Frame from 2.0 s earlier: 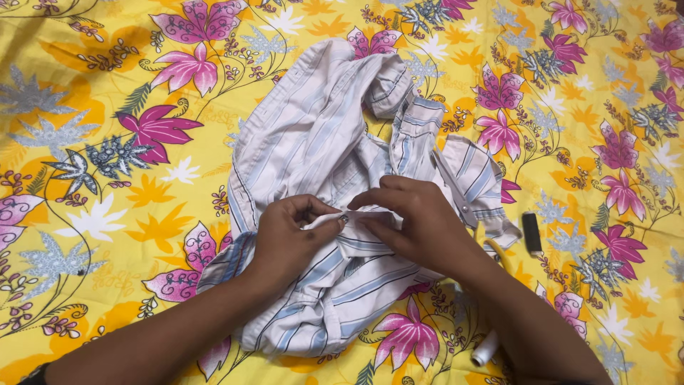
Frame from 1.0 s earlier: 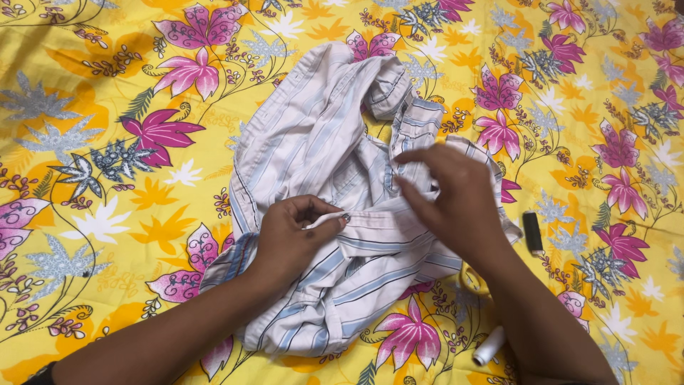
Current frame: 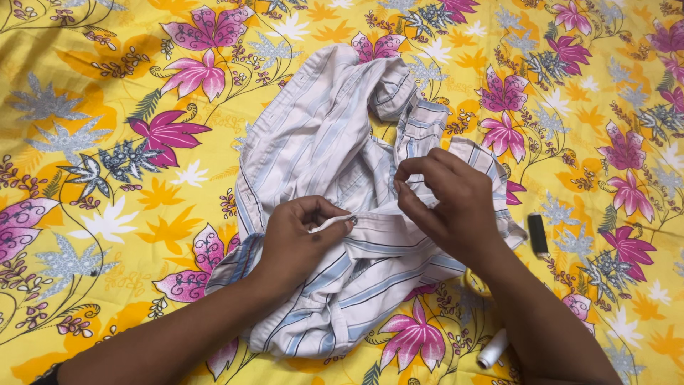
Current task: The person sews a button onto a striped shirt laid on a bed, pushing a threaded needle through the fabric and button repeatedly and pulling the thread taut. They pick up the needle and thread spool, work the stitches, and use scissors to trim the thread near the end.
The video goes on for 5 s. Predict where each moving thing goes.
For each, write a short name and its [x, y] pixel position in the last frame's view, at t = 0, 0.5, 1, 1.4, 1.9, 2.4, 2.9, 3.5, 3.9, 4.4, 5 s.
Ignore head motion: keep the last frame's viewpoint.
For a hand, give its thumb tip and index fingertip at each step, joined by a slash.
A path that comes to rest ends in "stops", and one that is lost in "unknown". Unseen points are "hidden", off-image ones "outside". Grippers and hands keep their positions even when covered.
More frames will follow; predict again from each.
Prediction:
small dark button: [354, 220] [353, 215] [355, 216] [355, 218] [354, 213] [354, 216] [354, 216] [356, 223] [367, 220] [383, 215] hidden
threaded sewing needle: [397, 182] [393, 176] [360, 214] [373, 223] [383, 198] [375, 225] [369, 224] [357, 223] [355, 218] [387, 215] [394, 211]
left hand: [349, 227]/[346, 222] [350, 224]/[349, 215] [353, 225]/[354, 219] [353, 226]/[352, 215] [350, 222]/[351, 213] [351, 225]/[351, 216] [351, 224]/[353, 215] [351, 228]/[352, 218] [350, 216]/[351, 208] [382, 214]/[383, 197] [392, 235]/[400, 219]
right hand: [401, 188]/[402, 177] [399, 190]/[395, 170] [375, 225]/[359, 209] [372, 230]/[365, 212] [392, 191]/[378, 192] [382, 231]/[389, 224] [378, 234]/[382, 230] [363, 236]/[366, 229] [362, 245]/[357, 220] [391, 225]/[393, 211] [405, 210]/[397, 211]

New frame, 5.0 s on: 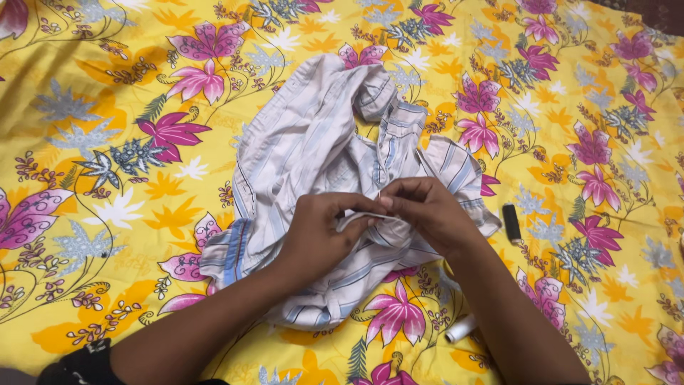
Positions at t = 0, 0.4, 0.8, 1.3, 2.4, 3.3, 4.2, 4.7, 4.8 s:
small dark button: hidden hidden hidden hidden hidden [371, 243] [355, 208] stops
threaded sewing needle: [378, 202] [382, 201] [413, 171] [393, 179] [386, 207] [388, 190] [391, 208] [393, 209] [393, 202]
left hand: [374, 221]/[381, 207] [369, 229]/[374, 218] [371, 240]/[376, 233] [365, 240]/[373, 233] [360, 247]/[370, 239] [365, 243]/[373, 238] [350, 212]/[357, 204] [350, 210]/[361, 204] [347, 207]/[356, 202]
right hand: [388, 200]/[381, 202] [392, 190]/[387, 193] [417, 171]/[418, 175] [400, 182]/[403, 179] [396, 203]/[396, 205] [399, 192]/[399, 188] [397, 207]/[395, 209] [395, 208]/[400, 211] [399, 200]/[401, 202]

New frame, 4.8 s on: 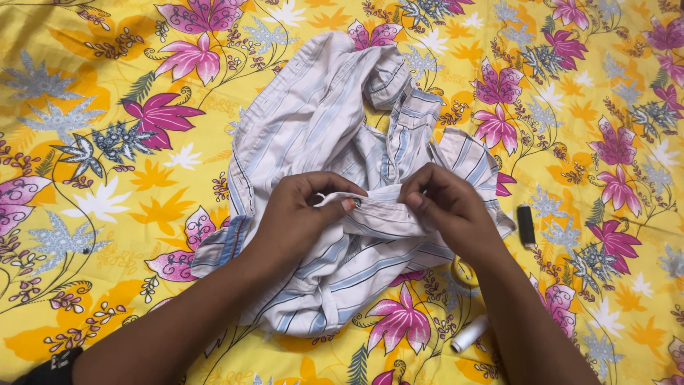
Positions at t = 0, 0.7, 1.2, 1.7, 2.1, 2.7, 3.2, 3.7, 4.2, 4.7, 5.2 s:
small dark button: [358, 203] [364, 211] [369, 221] [374, 231] [376, 232] [378, 236] [369, 227] [372, 226] [373, 234] [374, 246] [374, 246]
threaded sewing needle: [402, 200] [399, 193] [386, 221] [403, 179] [389, 180] [388, 181] [375, 214] [378, 218] [387, 189] stops
left hand: [352, 205]/[361, 199] [359, 213]/[370, 207] [363, 227]/[372, 221] [366, 233]/[377, 224] [368, 236]/[378, 228] [369, 243]/[379, 232] [360, 231]/[368, 217] [363, 234]/[374, 223] [370, 256]/[371, 247] [378, 212]/[368, 195] [357, 200]/[356, 200]
right hand: [408, 199]/[410, 201] [401, 196]/[387, 172] [393, 216]/[392, 223] [407, 178]/[407, 181] [394, 181]/[394, 180] [388, 181]/[393, 182] [381, 216]/[363, 201] [384, 220]/[379, 218] [392, 190]/[390, 185] [394, 194]/[395, 188] [399, 190]/[398, 187]

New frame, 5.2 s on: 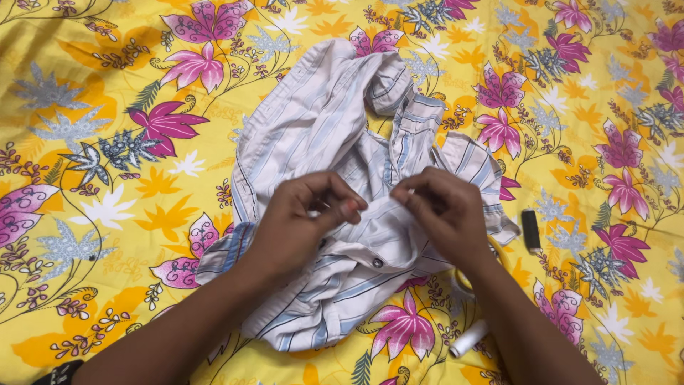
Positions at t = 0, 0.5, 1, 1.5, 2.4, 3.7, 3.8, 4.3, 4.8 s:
small dark button: [377, 262] [377, 262] [377, 262] [377, 262] [364, 239] [367, 242] [369, 241] [378, 241] [380, 244]
threaded sewing needle: [390, 194] [418, 164] [468, 139] [445, 162] [380, 239] [378, 245] [378, 245] [385, 236] [388, 235]
left hand: [360, 206]/[359, 206] [300, 167]/[298, 173] [287, 156]/[289, 162] [362, 258]/[364, 218] [352, 254]/[349, 251] [352, 263]/[342, 260] [355, 261]/[348, 255] [371, 255]/[378, 233] [373, 253]/[381, 236]
right hand: [402, 195]/[400, 192] [425, 166]/[423, 165] [472, 139]/[477, 143] [449, 161]/[454, 156] [394, 237]/[394, 234] [392, 246]/[390, 237] [394, 244]/[393, 235] [386, 239]/[382, 237] [386, 239]/[385, 238]

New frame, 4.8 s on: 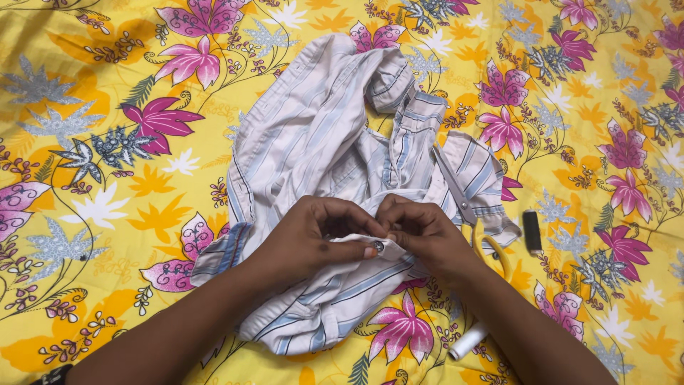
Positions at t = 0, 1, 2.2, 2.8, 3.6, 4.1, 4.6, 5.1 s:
small dark button: [378, 247] [378, 241] hidden [371, 234] [371, 234] [368, 232] stops
threaded sewing needle: [387, 235] [384, 232] [451, 213] [376, 232] [374, 232] [438, 206] [447, 207] [379, 235]
left hand: [372, 254]/[380, 237] [372, 249]/[377, 234] [367, 233]/[367, 225] [366, 232]/[367, 226] [367, 233]/[367, 226] [367, 232]/[368, 225] [357, 236]/[363, 225] [361, 230]/[362, 223]
right hand: [385, 240]/[384, 238] [383, 238]/[379, 235] [462, 220]/[460, 213] [384, 239]/[384, 228] [385, 244]/[380, 226] [438, 207]/[449, 197] [450, 205]/[426, 201] [396, 242]/[397, 233]

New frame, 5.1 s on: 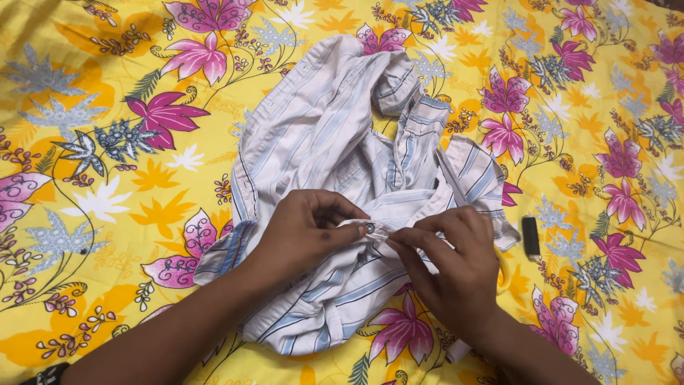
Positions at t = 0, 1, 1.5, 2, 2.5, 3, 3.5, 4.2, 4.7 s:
small dark button: [370, 228] [372, 235] [369, 236] [372, 248] hidden hidden hidden hidden hidden
threaded sewing needle: [383, 236] [378, 241] [374, 246] [374, 245] [387, 234] [441, 187] [380, 181] [377, 224] [419, 157]
left hand: [364, 231]/[365, 223] [366, 234]/[365, 226] [361, 233]/[363, 221] [365, 246]/[367, 231] [377, 260]/[385, 250] [376, 263]/[385, 253] [369, 254]/[380, 244] [357, 239]/[369, 229] [357, 240]/[369, 231]
right hand: [399, 243]/[401, 234] [388, 252]/[388, 240] [378, 270]/[380, 248] [381, 258]/[386, 248] [394, 233]/[394, 238] [455, 189]/[446, 196] [382, 178]/[390, 179] [384, 232]/[372, 223] [421, 162]/[422, 156]

